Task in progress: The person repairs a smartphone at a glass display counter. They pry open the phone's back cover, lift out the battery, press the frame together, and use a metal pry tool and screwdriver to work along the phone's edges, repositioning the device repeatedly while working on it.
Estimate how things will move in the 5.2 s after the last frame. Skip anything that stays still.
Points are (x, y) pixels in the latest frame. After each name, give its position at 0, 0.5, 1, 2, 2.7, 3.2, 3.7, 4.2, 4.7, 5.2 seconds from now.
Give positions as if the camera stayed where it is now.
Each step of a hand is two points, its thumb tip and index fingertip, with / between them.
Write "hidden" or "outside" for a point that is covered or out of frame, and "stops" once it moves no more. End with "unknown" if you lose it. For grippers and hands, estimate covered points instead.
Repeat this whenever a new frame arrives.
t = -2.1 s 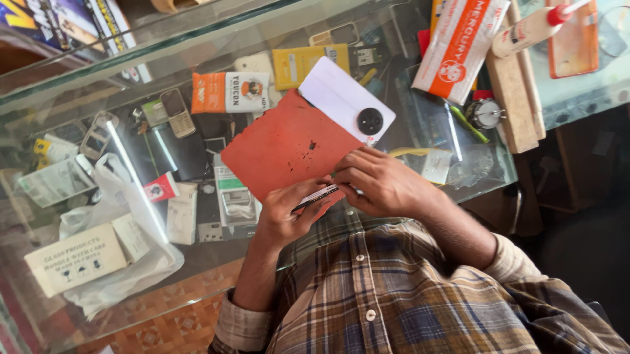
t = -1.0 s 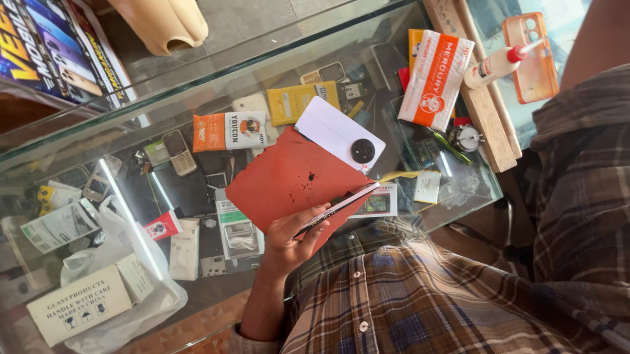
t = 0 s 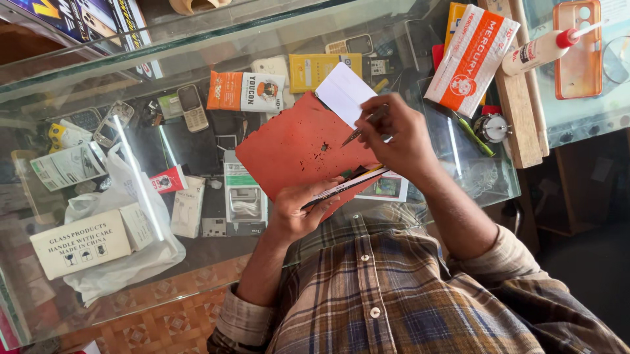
smartphone without back cover: (345, 187) (346, 184) (354, 174) (351, 175) (350, 176) (350, 175) (349, 174) (355, 187) (363, 185) (361, 187)
metal tweezers: (365, 125) (414, 146) (402, 183) (393, 198) (397, 190) (394, 190) (391, 191) (410, 199) (404, 179) (396, 173)
left hand: (337, 199)/(336, 181) (341, 196)/(338, 178) (344, 191)/(339, 172) (343, 190)/(338, 172) (342, 189)/(338, 172) (342, 188)/(337, 171) (339, 186)/(335, 172) (346, 203)/(348, 182) (348, 212)/(351, 197) (348, 215)/(352, 198)
right hand: (362, 124)/(368, 112) (395, 148)/(400, 141) (371, 188)/(383, 176) (365, 192)/(379, 184) (366, 185)/(381, 181) (364, 185)/(380, 179) (363, 187)/(379, 179) (379, 193)/(392, 186) (381, 193)/(394, 168) (379, 189)/(389, 163)

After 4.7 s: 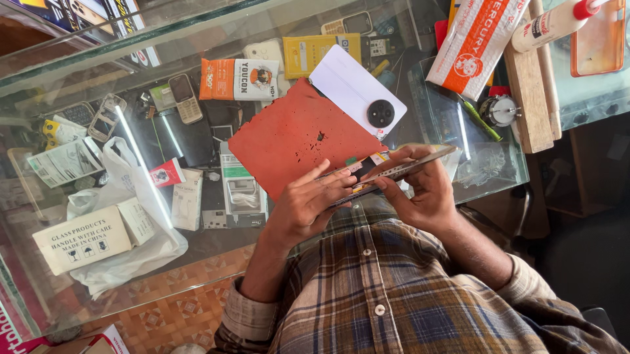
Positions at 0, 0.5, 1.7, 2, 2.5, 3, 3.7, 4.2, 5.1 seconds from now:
smartphone without back cover: (362, 175) (361, 177) (358, 174) (356, 175) (351, 166) stops
metal tweezers: (406, 167) (397, 161) (406, 172) (405, 168) (406, 166) (398, 172) (388, 168) (385, 154) (387, 156)
left hand: (348, 203)/(350, 188) (348, 206)/(351, 189) (347, 196)/(345, 177) (348, 194)/(346, 177) (341, 180)/(338, 165) (343, 180)/(339, 164) (338, 173)/(337, 163) stops
right hand: (382, 183)/(395, 156) (380, 178)/(390, 151) (381, 181)/(398, 166) (379, 179)/(396, 165) (378, 174)/(397, 157) (367, 174)/(384, 162) (361, 166)/(378, 158) (363, 159)/(373, 148) (362, 160)/(375, 149)

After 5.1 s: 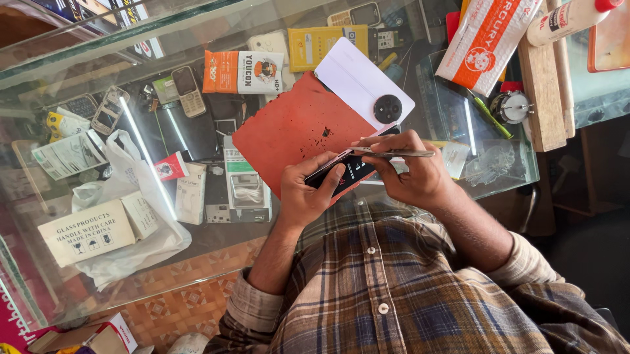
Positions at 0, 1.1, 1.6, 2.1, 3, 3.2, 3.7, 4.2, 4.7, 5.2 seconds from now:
smartphone without back cover: (352, 164) (351, 164) (351, 165) (351, 166) (354, 166) (355, 166) (355, 166) (357, 165) (356, 165) (364, 175)
metal tweezers: (393, 153) (389, 153) (391, 166) (388, 149) (395, 157) (394, 162) (396, 165) (394, 158) (392, 175) (455, 126)
left hand: (341, 167)/(342, 158) (342, 167)/(344, 159) (341, 166)/(342, 157) (342, 167)/(343, 158) (345, 169)/(344, 158) (345, 170)/(345, 157) (344, 169)/(346, 158) (347, 171)/(347, 158) (346, 168)/(348, 159) (349, 187)/(351, 168)
right hand: (368, 156)/(381, 146) (365, 156)/(380, 145) (362, 162)/(380, 153) (364, 156)/(379, 143) (365, 161)/(381, 151) (364, 164)/(381, 154) (368, 165)/(387, 157) (370, 164)/(383, 153) (367, 168)/(382, 164) (434, 129)/(439, 123)

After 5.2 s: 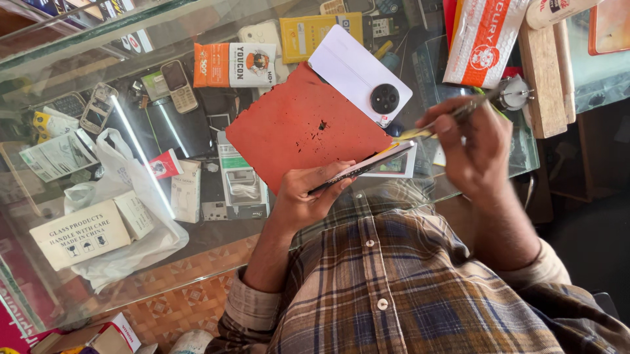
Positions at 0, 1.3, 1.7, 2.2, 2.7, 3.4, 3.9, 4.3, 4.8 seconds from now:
metal tweezers: (455, 114) (424, 97) (424, 97) (423, 94) (427, 172) (405, 176) (399, 187) (449, 147) (432, 101)
left hand: (347, 180)/(348, 161) (343, 196)/(343, 174) (342, 195)/(341, 174) (346, 188)/(340, 176) (354, 183)/(346, 170) (355, 178)/(347, 164) (353, 174)/(349, 164) (346, 174)/(343, 164) (344, 188)/(344, 174)
right hand: (433, 118)/(438, 112) (373, 179)/(368, 171) (373, 178)/(370, 168) (431, 106)/(438, 97) (397, 171)/(404, 158) (372, 174)/(384, 165) (370, 179)/(380, 172) (425, 143)/(433, 135) (430, 114)/(436, 102)

